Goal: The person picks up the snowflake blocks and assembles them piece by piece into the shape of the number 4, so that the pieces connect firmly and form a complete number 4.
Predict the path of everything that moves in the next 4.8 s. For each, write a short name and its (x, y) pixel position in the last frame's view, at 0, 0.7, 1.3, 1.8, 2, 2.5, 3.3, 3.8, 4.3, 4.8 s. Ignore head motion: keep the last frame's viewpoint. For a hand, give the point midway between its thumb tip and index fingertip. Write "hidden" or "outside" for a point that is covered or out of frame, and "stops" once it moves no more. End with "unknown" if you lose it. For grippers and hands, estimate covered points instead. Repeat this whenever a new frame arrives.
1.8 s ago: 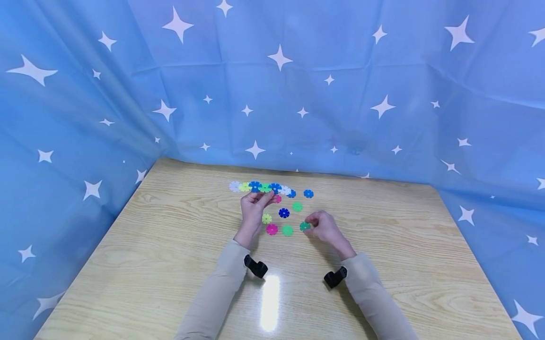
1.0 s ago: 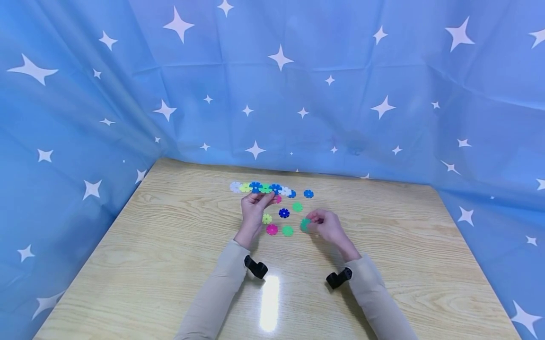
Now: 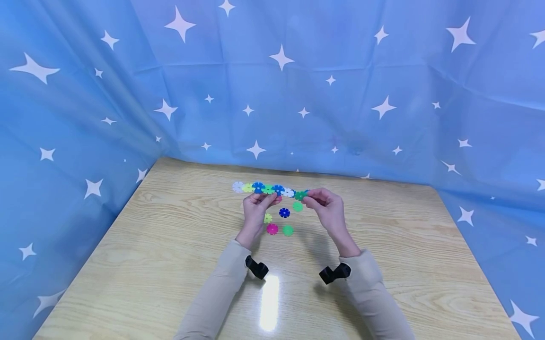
multicolored snowflake block assembly: (263, 189) (265, 190) (265, 188) (273, 179) (279, 173) (291, 163) (294, 166) (291, 165) (287, 160) (286, 160)
dark green snowflake block: (300, 195) (298, 196) (296, 198) (291, 202) (291, 199) (295, 192) (281, 194) (277, 194) (274, 189) (273, 189)
left hand: (283, 194) (285, 196) (284, 194) (286, 189) (289, 185) (296, 194) (285, 195) (281, 194) (278, 190) (277, 188)
right hand: (312, 196) (309, 196) (306, 198) (302, 203) (301, 201) (304, 195) (303, 196) (316, 194) stops

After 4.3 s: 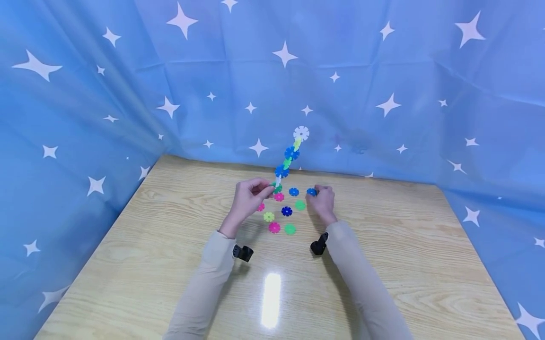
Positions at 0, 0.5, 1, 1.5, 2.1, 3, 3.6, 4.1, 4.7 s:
blue snowflake block: (312, 192) (312, 192) (307, 196) (293, 191) (284, 189) (285, 189) (284, 188) (280, 184) (277, 181)
right hand: (319, 190) (318, 193) (316, 193) (303, 188) (294, 186) (292, 187) (293, 189) (302, 195) (293, 206)

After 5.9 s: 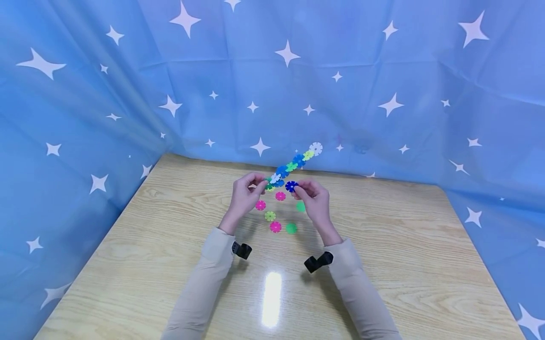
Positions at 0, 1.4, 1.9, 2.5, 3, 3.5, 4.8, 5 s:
multicolored snowflake block assembly: (295, 164) (298, 171) (298, 172) (302, 166) (297, 167) (287, 165) (271, 160) (275, 161)
dark green snowflake block: (269, 185) (271, 187) (271, 187) (275, 184) (267, 185) (258, 183) (240, 177) (243, 178)
blue snowflake block: (279, 183) (280, 188) (280, 188) (285, 186) (278, 186) (269, 185) (252, 179) (255, 181)
navy snowflake block: (291, 187) (289, 188) (288, 189) (294, 183) (288, 184) (279, 182) (262, 177) (265, 179)
left hand: (274, 182) (275, 185) (276, 186) (282, 187) (290, 187) (282, 185) (265, 180) (268, 181)
right hand: (303, 186) (301, 189) (299, 190) (305, 183) (300, 184) (300, 185) (309, 205) (307, 198)

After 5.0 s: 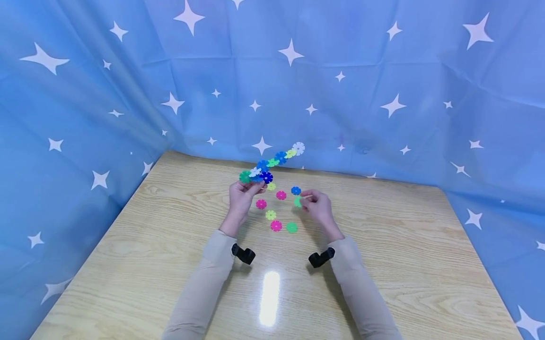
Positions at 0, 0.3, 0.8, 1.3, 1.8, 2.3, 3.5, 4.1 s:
multicolored snowflake block assembly: (277, 161) (282, 163) (288, 165) (288, 165) (286, 163) (286, 162) stops
dark green snowflake block: (245, 177) (250, 178) (255, 180) stops
blue snowflake block: (257, 179) (262, 181) (266, 182) stops
navy snowflake block: (267, 178) (272, 179) (277, 182) (277, 182) (277, 181) stops
light green snowflake block: (299, 201) (295, 190) (288, 183) (287, 182) (287, 181) stops
left hand: (270, 180) (274, 182) (279, 185) (280, 184) (281, 184) stops
right hand: (308, 198) (304, 187) (299, 179) (297, 180) (296, 178) (296, 179) (295, 179) (300, 179)

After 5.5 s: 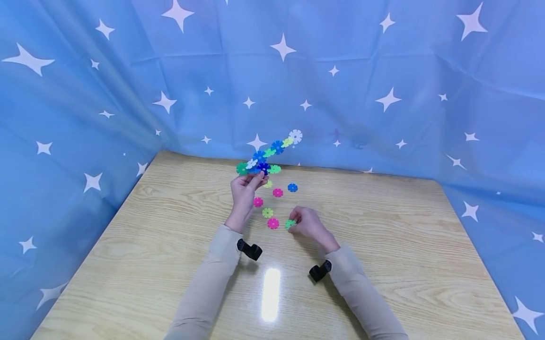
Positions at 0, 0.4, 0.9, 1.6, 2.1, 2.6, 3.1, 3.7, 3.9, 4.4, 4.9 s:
multicolored snowflake block assembly: (273, 150) (274, 151) (276, 155) (280, 158) (282, 159) (282, 158) (280, 158) (274, 158) (267, 155) (258, 152) (258, 152)
dark green snowflake block: (242, 169) (243, 170) (245, 173) (248, 175) (250, 177) (249, 175) (248, 174) (242, 177) (236, 175) (228, 173) (227, 172)
blue snowflake block: (254, 171) (255, 172) (256, 174) (259, 177) (261, 178) (261, 176) (259, 177) (254, 178) (247, 176) (239, 173) (239, 173)
navy snowflake block: (264, 168) (265, 170) (267, 172) (270, 175) (271, 176) (272, 176) (270, 175) (264, 176) (257, 174) (249, 171) (249, 171)
light green snowflake block: (275, 169) (276, 171) (277, 174) (281, 176) (281, 178) (282, 177) (281, 177) (275, 177) (268, 175) (261, 171) (260, 171)
light green snowflake block: (290, 224) (292, 219) (293, 191) (293, 175) (290, 177) (291, 176) (291, 177) (285, 176) (279, 174) (271, 169) (271, 170)
left hand: (270, 172) (271, 172) (273, 176) (276, 179) (278, 181) (277, 179) (286, 183) (287, 181) (281, 179) (273, 174) (272, 174)
right hand: (296, 226) (301, 216) (304, 189) (304, 175) (301, 178) (301, 176) (301, 175) (297, 175) (293, 184) (278, 220) (280, 225)

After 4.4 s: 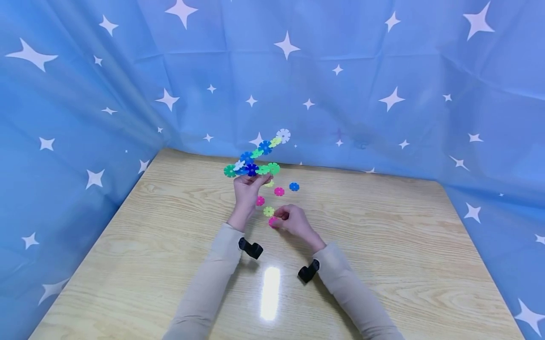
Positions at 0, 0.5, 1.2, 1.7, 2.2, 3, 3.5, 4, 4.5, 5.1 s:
multicolored snowflake block assembly: (261, 151) (261, 151) (261, 152) (265, 156) (269, 159) (265, 159) (268, 161) (271, 165) (265, 163) (259, 156)
dark green snowflake block: (230, 171) (229, 171) (229, 172) (234, 176) (236, 176) (234, 178) (235, 179) (237, 180) (233, 178) (227, 174)
blue snowflake block: (241, 172) (241, 172) (241, 173) (245, 177) (247, 179) (245, 180) (246, 181) (248, 184) (244, 182) (238, 177)
navy snowflake block: (251, 170) (251, 170) (252, 171) (255, 175) (258, 177) (255, 177) (256, 178) (258, 181) (254, 179) (248, 173)
light green snowflake block: (263, 170) (262, 170) (263, 171) (266, 175) (269, 178) (266, 178) (268, 179) (269, 182) (265, 180) (259, 174)
light green snowflake block: (273, 168) (273, 169) (273, 170) (277, 174) (280, 177) (277, 176) (278, 178) (279, 181) (275, 180) (270, 173)
pink snowflake block: (274, 222) (274, 223) (279, 216) (292, 185) (290, 179) (287, 177) (286, 179) (287, 182) (284, 181) (279, 174)
left hand: (275, 173) (275, 173) (274, 175) (279, 181) (281, 182) (278, 181) (280, 183) (280, 186) (278, 184) (272, 178)
right hand: (280, 219) (281, 225) (287, 214) (302, 182) (301, 176) (297, 177) (296, 176) (296, 180) (292, 177) (276, 204)

